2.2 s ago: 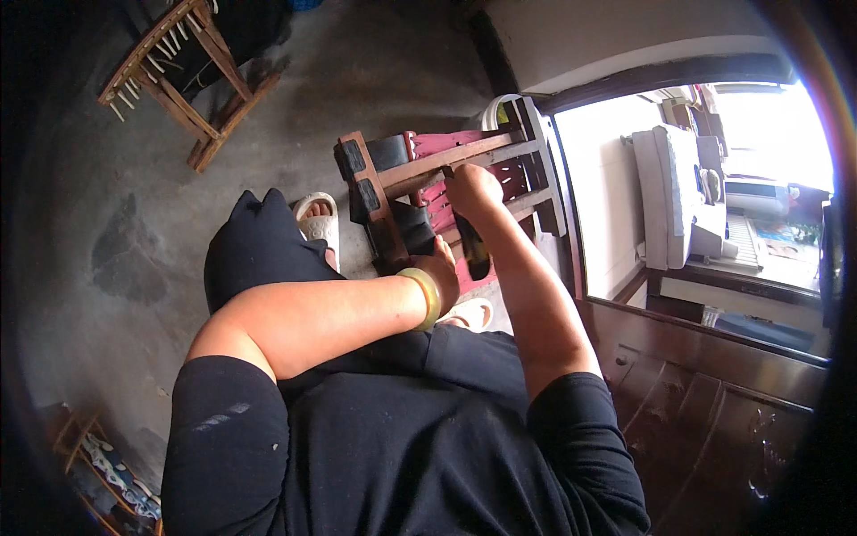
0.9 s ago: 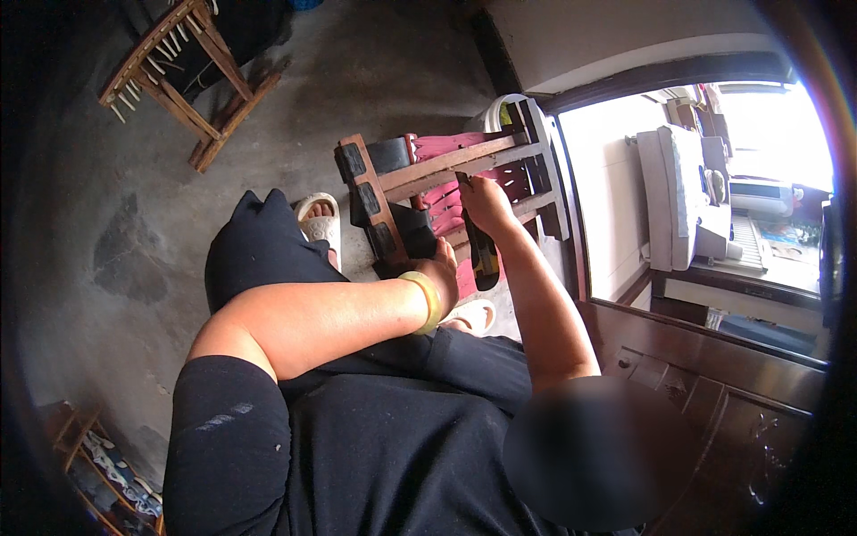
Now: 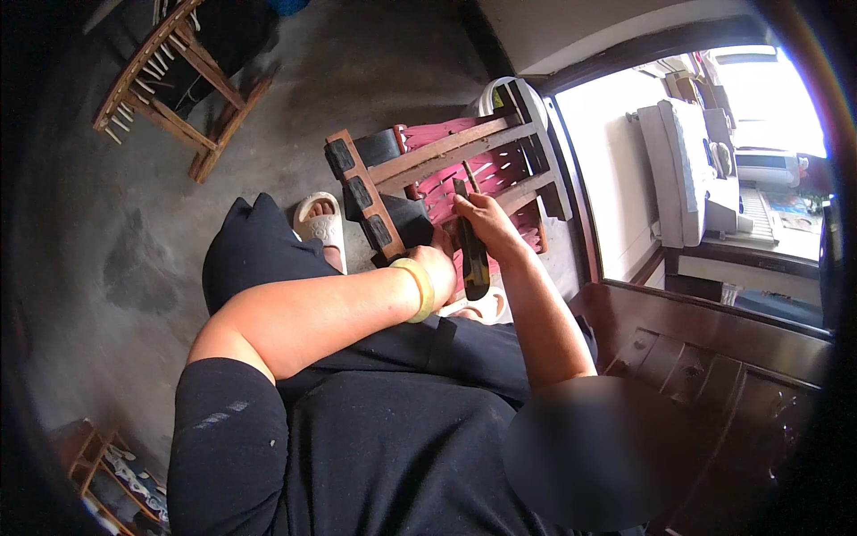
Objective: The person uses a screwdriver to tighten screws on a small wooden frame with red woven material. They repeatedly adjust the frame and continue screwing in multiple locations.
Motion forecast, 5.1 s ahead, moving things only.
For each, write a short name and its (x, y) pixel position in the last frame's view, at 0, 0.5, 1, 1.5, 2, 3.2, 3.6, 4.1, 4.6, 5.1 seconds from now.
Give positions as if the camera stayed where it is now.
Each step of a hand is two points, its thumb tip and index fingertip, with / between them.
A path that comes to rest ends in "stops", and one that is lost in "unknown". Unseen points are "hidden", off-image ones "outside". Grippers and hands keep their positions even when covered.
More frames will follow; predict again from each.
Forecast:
wooden folding stool with red woven straps: (445, 194) (445, 197) (463, 187) (442, 193) (443, 193) (442, 194) (444, 193) (451, 198) (454, 198) (448, 193)
yellow and black utility knife: (470, 241) (478, 187) (421, 198) (470, 183) (477, 179) (471, 182) (474, 188) (473, 192) (480, 199) (471, 180)
left hand: (433, 292)/(434, 280) (433, 276)/(439, 253) (439, 292)/(438, 277) (439, 274)/(443, 255) (444, 271)/(447, 246) (443, 264)/(440, 244) (444, 262)/(437, 249) (418, 200)/(425, 157) (414, 193)/(421, 140) (418, 177)/(420, 134)
right hand: (453, 196)/(454, 210) (472, 186)/(476, 176) (420, 198)/(426, 195) (459, 180)/(466, 176) (461, 179)/(466, 176) (465, 184)/(470, 177) (464, 192)/(466, 185) (467, 199)/(470, 192) (484, 196)/(486, 189) (467, 178)/(470, 175)

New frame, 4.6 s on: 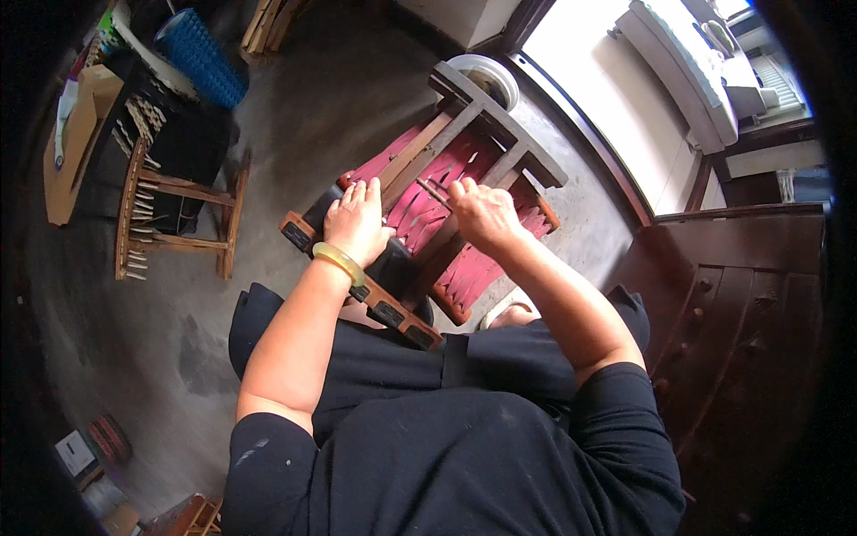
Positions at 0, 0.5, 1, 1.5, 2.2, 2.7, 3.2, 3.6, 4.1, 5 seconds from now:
wooden folding stool with red woven straps: (428, 217) (425, 213) (424, 209) (423, 208) (430, 207) (428, 206) (431, 203) (436, 203) (439, 201) (446, 209)
yellow and black utility knife: (455, 208) (439, 191) (437, 181) (432, 187) (467, 162) (447, 181) (492, 147) (525, 116) (525, 113) (536, 108)
left hand: (388, 230)/(371, 178) (390, 210)/(372, 170) (392, 205)/(369, 181) (399, 199)/(371, 179) (401, 201)/(375, 182) (398, 200)/(373, 183) (402, 198)/(377, 182) (407, 197)/(382, 181) (412, 198)/(387, 181) (413, 199)/(390, 183)
right hand: (458, 202)/(458, 194) (434, 192)/(438, 187) (430, 180)/(436, 176) (427, 187)/(433, 184) (457, 155)/(464, 153) (433, 177)/(441, 173) (478, 143)/(482, 141) (463, 112)/(476, 112) (466, 126)/(470, 122) (480, 122)/(485, 120)

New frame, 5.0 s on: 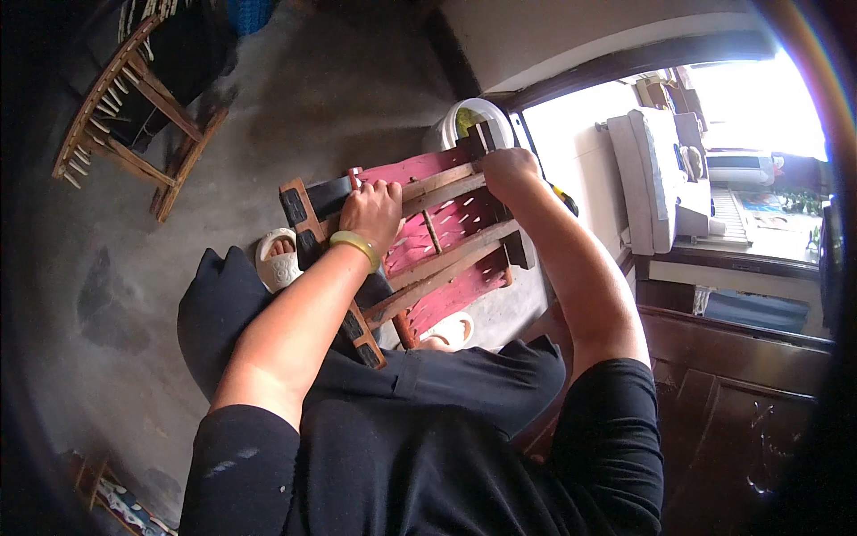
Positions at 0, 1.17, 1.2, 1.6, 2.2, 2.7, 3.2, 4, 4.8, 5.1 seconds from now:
wooden folding stool with red woven straps: (428, 239) (428, 236) (425, 236) (427, 236) (423, 235) (419, 242) (438, 243) (447, 250) (436, 240) (440, 240)
yellow and black utility knife: (544, 185) (505, 220) (489, 225) (495, 226) (483, 230) (451, 289) (448, 275) (448, 170) (451, 147) (457, 137)
left hand: (399, 216)/(387, 193) (385, 201)/(385, 192) (383, 202)/(384, 193) (398, 215)/(388, 190) (395, 214)/(383, 186) (386, 213)/(375, 186) (421, 214)/(418, 173) (455, 196)/(438, 158) (451, 145)/(461, 150) (459, 141)/(469, 144)
right hand: (492, 174)/(493, 173) (463, 196)/(469, 194) (452, 202)/(458, 200) (472, 200)/(476, 199) (467, 219)/(475, 224) (442, 249)/(437, 264) (457, 228)/(445, 243) (461, 231)/(439, 232) (423, 275)/(427, 260) (425, 269)/(428, 258)

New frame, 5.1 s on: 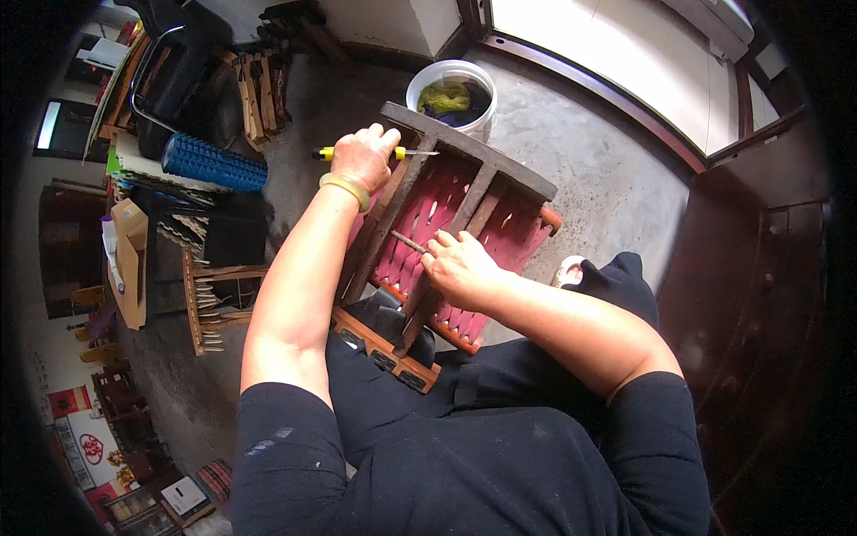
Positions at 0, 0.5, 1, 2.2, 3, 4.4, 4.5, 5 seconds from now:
yellow and black utility knife: (372, 153) (379, 136) (387, 140) (389, 141) (353, 200) (380, 154) (375, 158) (361, 188)
left hand: (379, 153)/(389, 145) (389, 135)/(394, 134) (396, 143)/(400, 140) (399, 145)/(402, 142) (369, 201)/(370, 201) (396, 152)/(398, 149) (390, 156)/(393, 154) (373, 186)/(379, 183)

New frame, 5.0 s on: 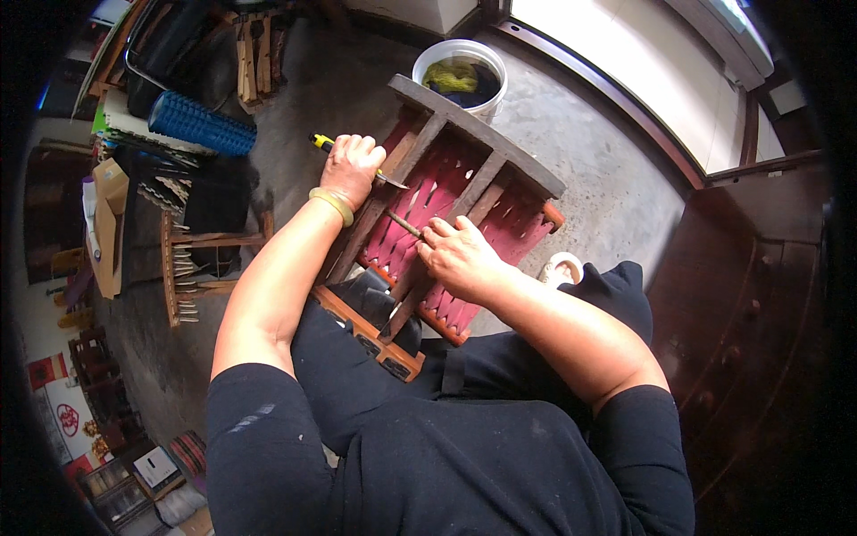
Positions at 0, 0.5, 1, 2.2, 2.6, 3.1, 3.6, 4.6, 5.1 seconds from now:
yellow and black utility knife: (356, 162) (340, 176) (389, 118) (363, 148) (367, 139) (348, 177) (362, 145) (357, 152) (338, 185)
left hand: (369, 162)/(377, 159) (362, 170)/(362, 171) (410, 114)/(410, 114) (394, 147)/(391, 147) (398, 141)/(394, 143) (377, 171)/(372, 173) (395, 143)/(389, 145) (388, 148)/(383, 151) (357, 181)/(359, 182)
right hand: (438, 264)/(429, 250) (436, 263)/(429, 249) (435, 262)/(430, 249) (424, 261)/(426, 251) stops

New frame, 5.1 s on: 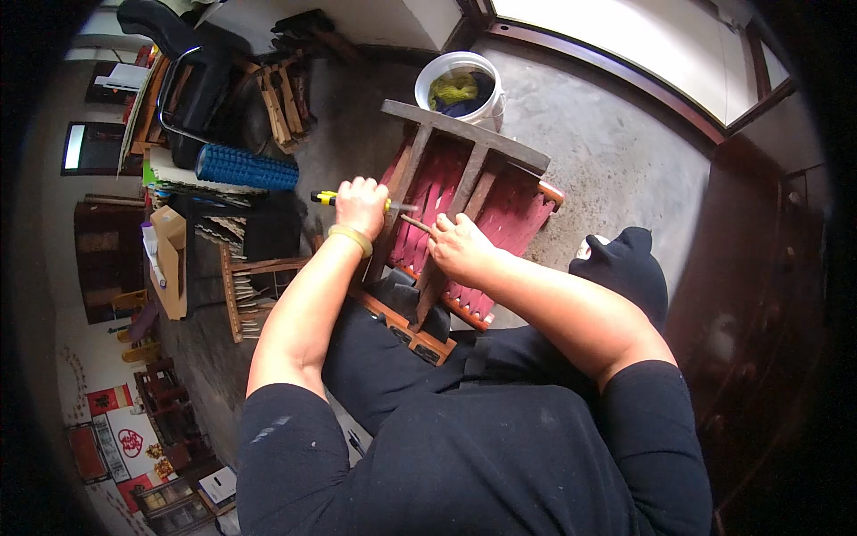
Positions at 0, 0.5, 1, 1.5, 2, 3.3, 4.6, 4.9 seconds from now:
yellow and black utility knife: (362, 202) (374, 156) (379, 160) (368, 186) (361, 183) (388, 125) (403, 208) (418, 206)
left hand: (378, 197)/(380, 197) (380, 156)/(389, 151) (388, 163)/(393, 155) (382, 186)/(384, 186) (375, 178)/(377, 178) (400, 118)/(403, 118) (413, 200)/(409, 187) (427, 196)/(432, 193)
right hand: (442, 255)/(443, 244) (442, 257)/(443, 247) (442, 256)/(444, 248) (448, 258)/(445, 248) (450, 256)/(446, 247) (444, 256)/(445, 248) (435, 216)/(438, 200) (431, 241)/(426, 188)

